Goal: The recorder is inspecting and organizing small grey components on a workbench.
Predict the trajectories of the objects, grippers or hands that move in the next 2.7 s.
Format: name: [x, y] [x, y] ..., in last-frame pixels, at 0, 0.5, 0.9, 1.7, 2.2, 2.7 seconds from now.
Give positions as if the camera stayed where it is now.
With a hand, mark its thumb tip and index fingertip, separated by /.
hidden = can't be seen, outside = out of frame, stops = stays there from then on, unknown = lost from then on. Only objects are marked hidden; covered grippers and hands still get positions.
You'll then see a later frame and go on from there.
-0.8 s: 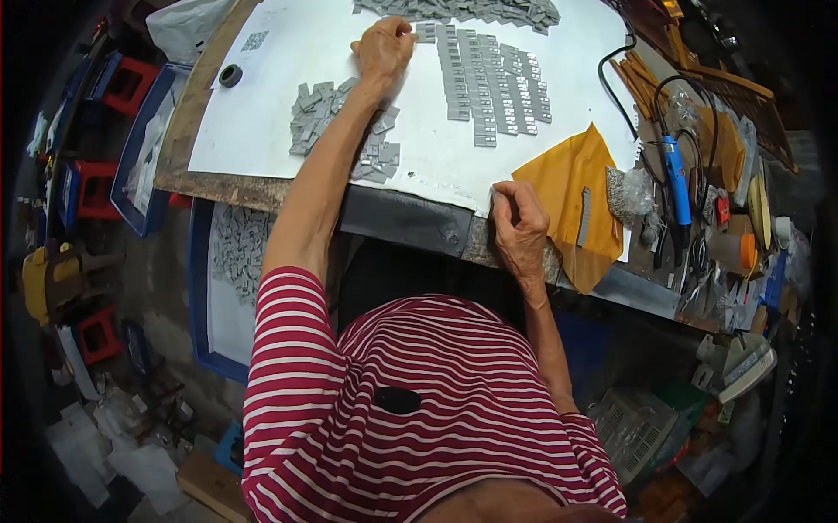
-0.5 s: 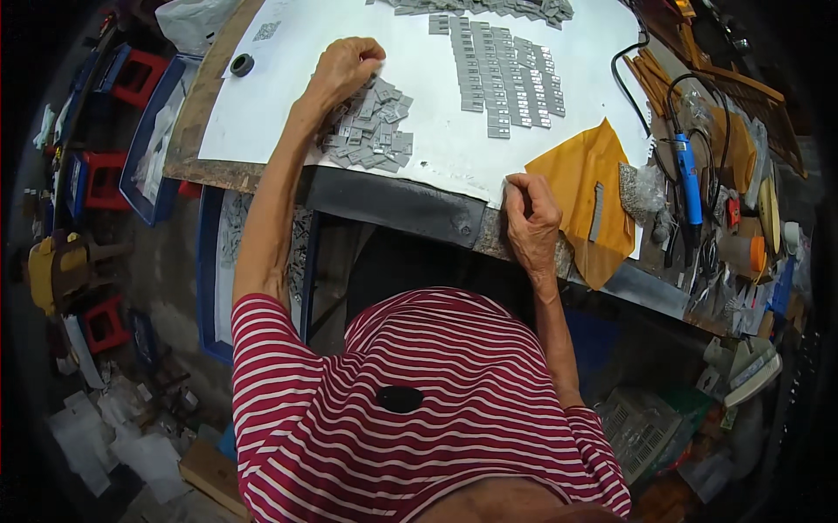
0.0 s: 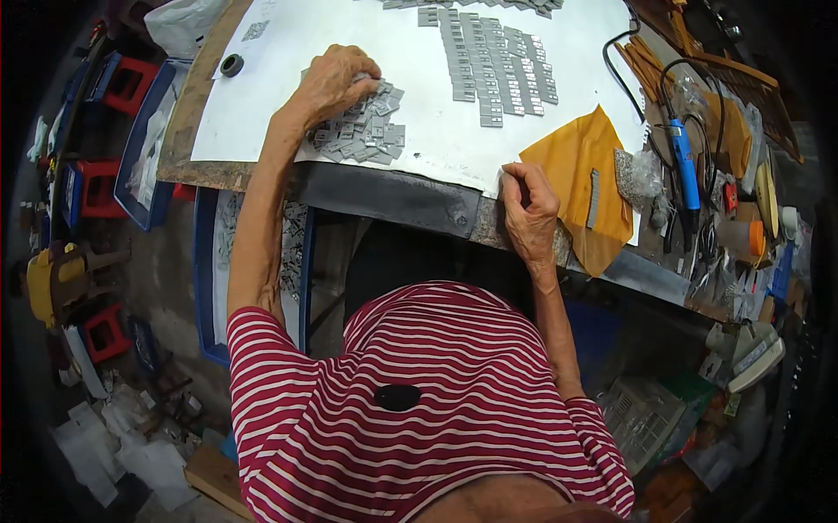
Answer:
small grey rectangular component: hidden hidden [336, 78] [503, 164] stops
left hand: [373, 83]/[373, 75] [357, 85]/[355, 77] [354, 81]/[350, 75] [491, 165]/[492, 158] stops
right hand: [513, 179]/[512, 172] [552, 197]/[551, 188] [612, 176]/[611, 170] [598, 172]/[601, 169] [603, 172]/[606, 168] [597, 175]/[592, 181]

